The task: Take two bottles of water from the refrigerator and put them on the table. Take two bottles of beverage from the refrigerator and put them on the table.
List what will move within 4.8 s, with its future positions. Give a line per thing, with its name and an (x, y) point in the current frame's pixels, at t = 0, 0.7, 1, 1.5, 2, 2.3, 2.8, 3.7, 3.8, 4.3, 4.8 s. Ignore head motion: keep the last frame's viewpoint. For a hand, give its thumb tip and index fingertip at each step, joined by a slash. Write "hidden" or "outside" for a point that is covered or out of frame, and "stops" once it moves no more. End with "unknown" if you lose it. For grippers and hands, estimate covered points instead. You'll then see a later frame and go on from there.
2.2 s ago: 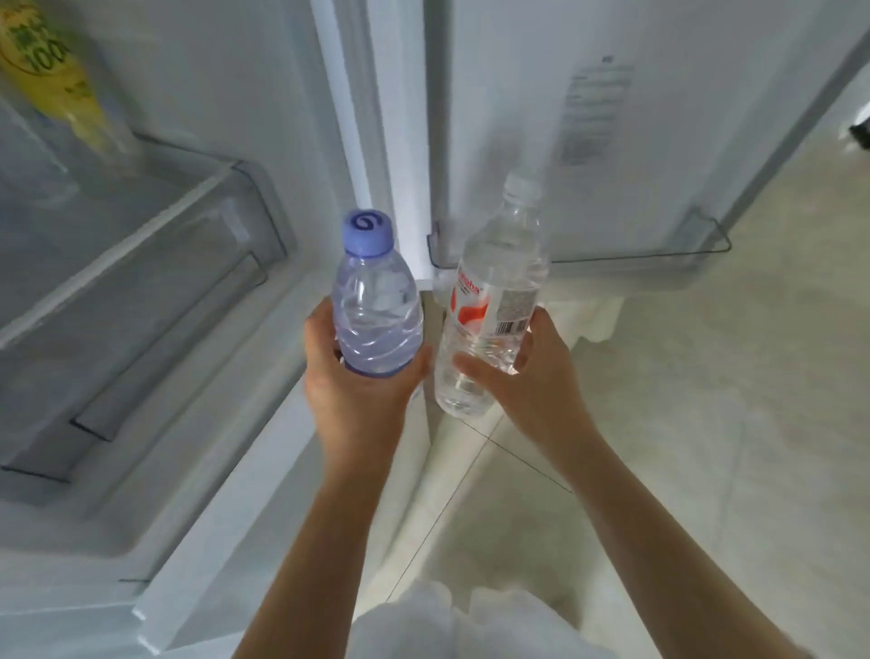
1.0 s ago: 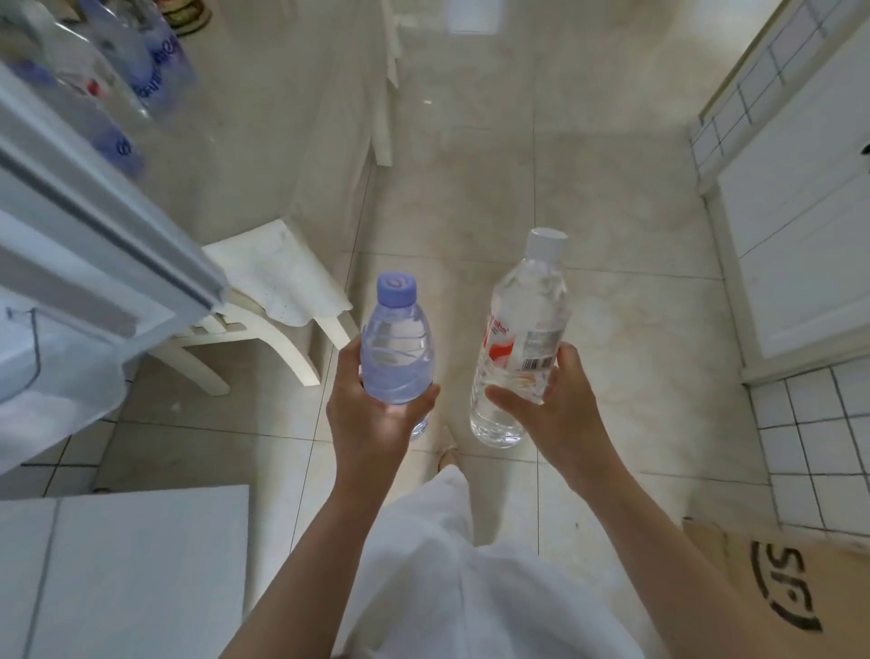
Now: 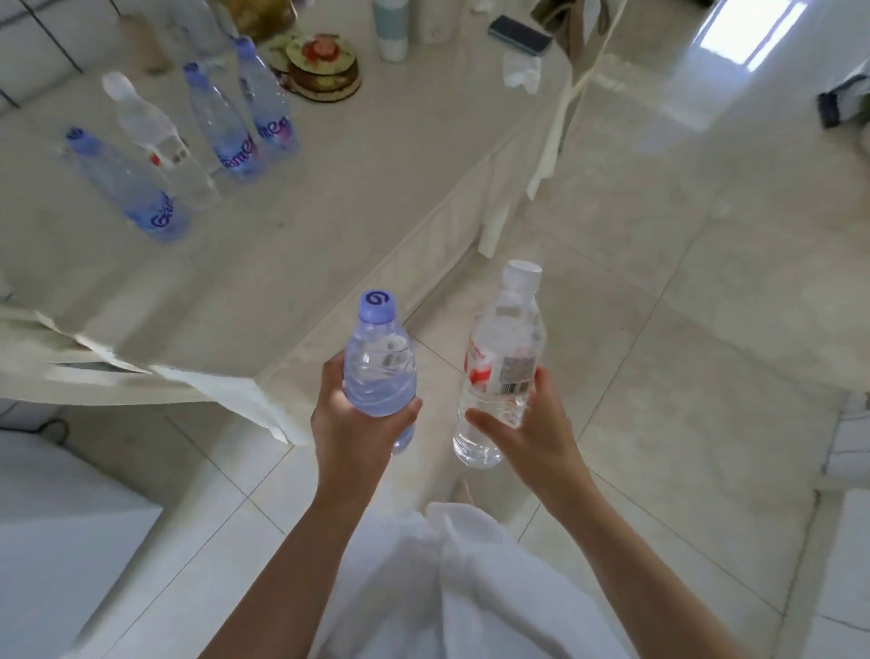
blue Ganten water bottle: (381, 370) (317, 211) (270, 136) (254, 124) (255, 134) (254, 134) (257, 143) (263, 153) (263, 153) (263, 153) hidden
clear water bottle with red and white label: (499, 367) (401, 167) (353, 118) (302, 88) (300, 104) (303, 109) (309, 119) (305, 107) (305, 107) (305, 107) hidden
left hand: (416, 401)/(366, 358) (352, 234)/(310, 225) (302, 149)/(283, 170) (289, 142)/(244, 138) (287, 150)/(240, 143) (290, 156)/(240, 134) (285, 167)/(240, 157) (338, 252)/(332, 245) (357, 280)/(350, 273) (416, 461)/(404, 454) outside
right hand: (467, 414)/(497, 370) (394, 222)/(412, 187) (353, 174)/(369, 139) (309, 137)/(311, 107) (303, 146)/(307, 113) (307, 154)/(306, 108) (309, 158)/(312, 121) (380, 202)/(370, 190) (396, 219)/(384, 208) (419, 371)/(392, 363) outside

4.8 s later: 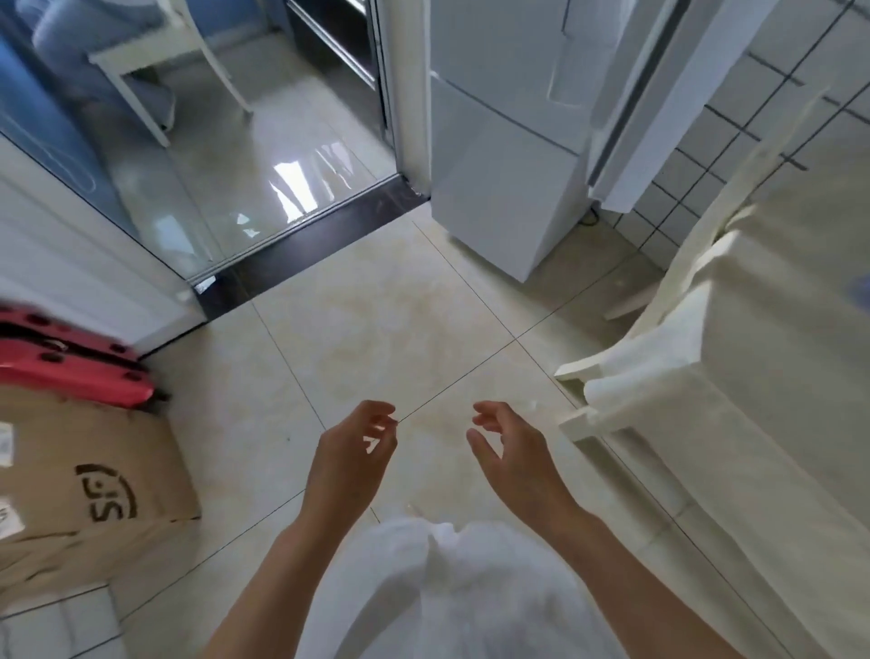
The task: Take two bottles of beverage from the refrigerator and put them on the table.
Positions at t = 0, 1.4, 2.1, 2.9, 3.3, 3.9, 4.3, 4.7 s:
left hand: (388, 429)/(395, 414) (360, 66)/(370, 53) outside outside outside outside outside outside
right hand: (470, 430)/(472, 406) (403, 48)/(411, 52) outside outside outside outside outside outside

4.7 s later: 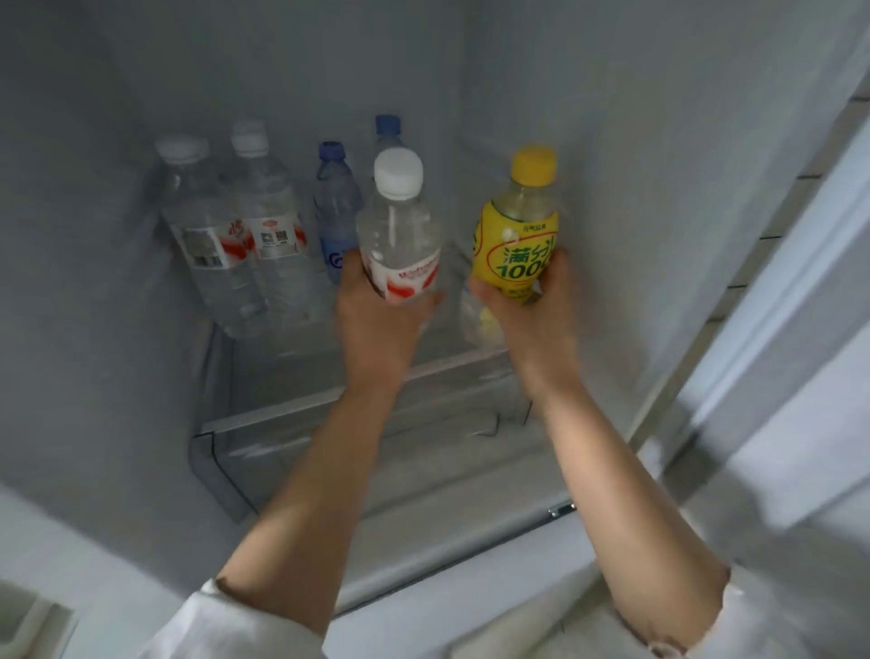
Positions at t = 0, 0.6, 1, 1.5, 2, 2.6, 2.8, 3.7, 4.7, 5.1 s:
clear Wahaha water bottle with white cap: (400, 247) (489, 380) (700, 657) outside outside outside outside outside outside outside
yellow beverage bottle: (514, 245) (624, 412) outside outside outside outside outside outside outside outside
left hand: (445, 288)/(387, 247) (539, 466)/(482, 407) outside outside outside outside outside outside outside/(867, 349) outside/(862, 360)
right hand: (470, 279)/(511, 245) (568, 454)/(629, 427) outside outside outside outside outside outside outside outside

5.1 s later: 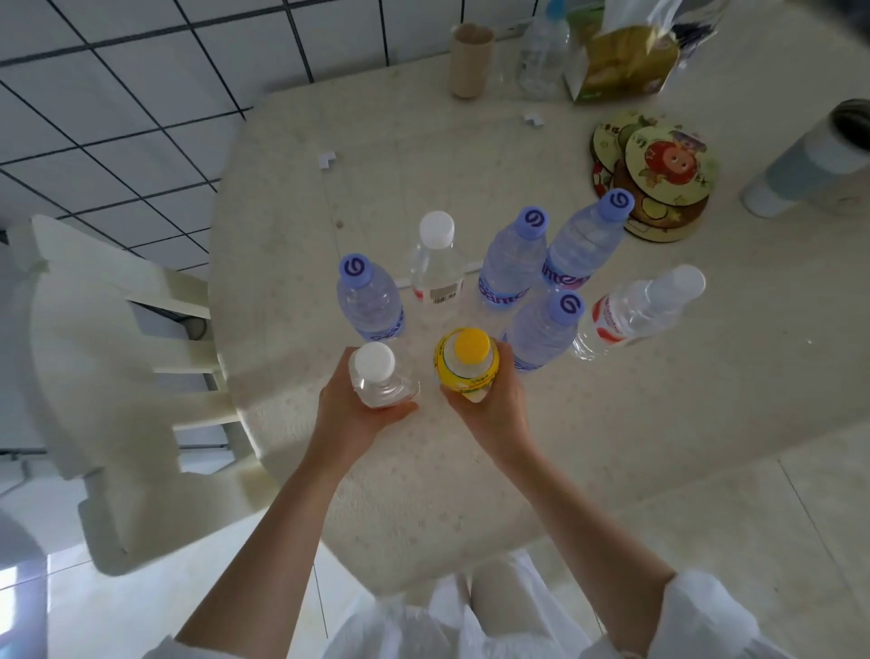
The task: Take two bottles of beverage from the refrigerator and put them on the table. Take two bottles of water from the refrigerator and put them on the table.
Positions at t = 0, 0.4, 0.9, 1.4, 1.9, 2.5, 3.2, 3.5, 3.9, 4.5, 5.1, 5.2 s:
left hand: (420, 404)/(382, 362) (419, 401)/(378, 361) (389, 471)/(372, 445) outside outside outside outside outside outside outside unknown
right hand: (439, 385)/(475, 345) (442, 387)/(473, 351) (490, 442)/(499, 405) outside outside outside outside outside outside outside outside outside

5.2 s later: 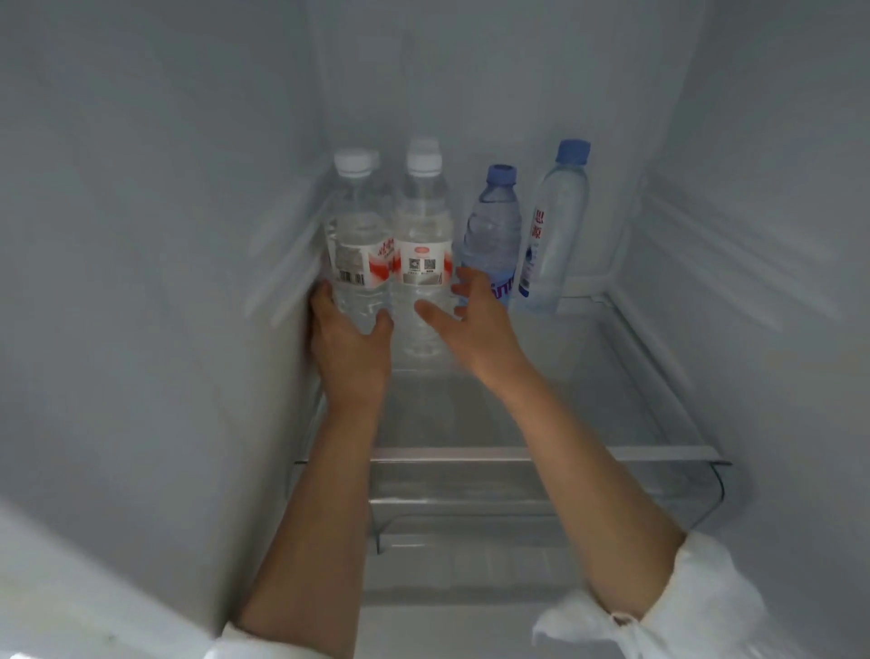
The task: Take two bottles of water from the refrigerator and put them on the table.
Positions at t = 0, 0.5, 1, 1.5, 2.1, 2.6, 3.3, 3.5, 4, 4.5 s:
clear water bottle with red and white label: (362, 255) (363, 255) (380, 275) (441, 319) outside hidden hidden hidden hidden hidden
clear water bottle with red and white label: (424, 255) (426, 257) (468, 275) (575, 364) outside hidden hidden hidden hidden hidden
left hand: (388, 310)/(333, 284) (396, 304)/(344, 279) (418, 326)/(358, 290) (483, 391)/(420, 335) outside unknown
right hand: (416, 302)/(447, 271) (403, 300)/(434, 267) (421, 318)/(456, 276) (507, 418)/(566, 364) outside unknown

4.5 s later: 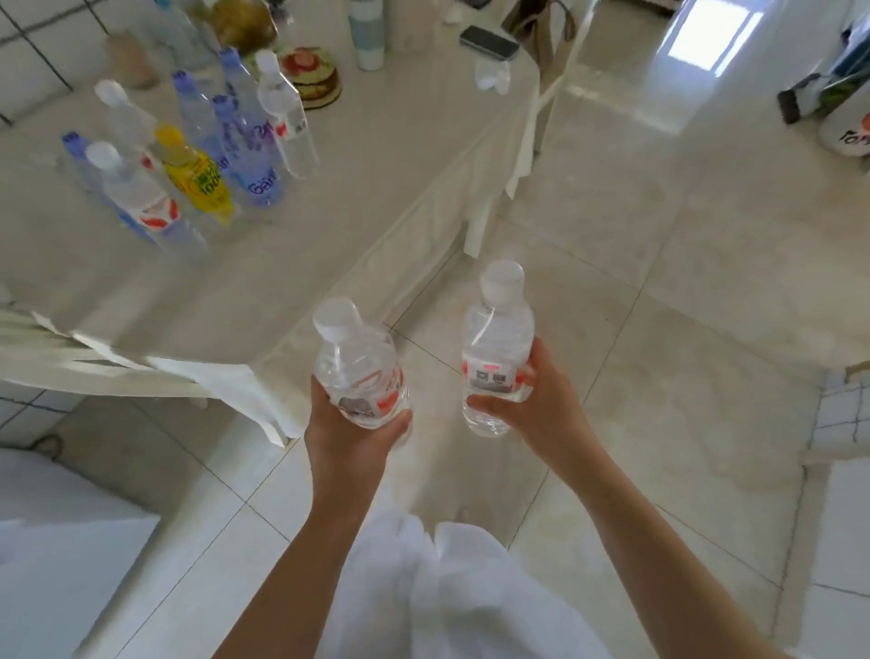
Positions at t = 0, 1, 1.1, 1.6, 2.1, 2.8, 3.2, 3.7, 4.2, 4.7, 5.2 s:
clear water bottle with red and white label: (362, 372) (281, 192) (280, 188) (283, 191) (292, 200) (287, 191) (287, 191) (287, 191) hidden hidden hidden
clear water bottle with red and white label: (495, 351) (350, 133) (339, 127) (323, 134) (325, 139) (325, 141) (325, 141) hidden hidden hidden hidden
left hand: (411, 420)/(351, 364) (322, 187)/(266, 186) (320, 182)/(267, 183) (312, 175)/(269, 182) (318, 179)/(278, 191) (327, 210)/(308, 206) (382, 315)/(369, 303) (525, 568)/(515, 568) outside outside outside
right hand: (465, 405)/(500, 346) (354, 179)/(357, 141) (345, 174)/(343, 134) (338, 170)/(326, 140) (341, 175)/(321, 140) (357, 177)/(347, 159) (388, 244)/(370, 235) (464, 472)/(440, 480) outside outside outside

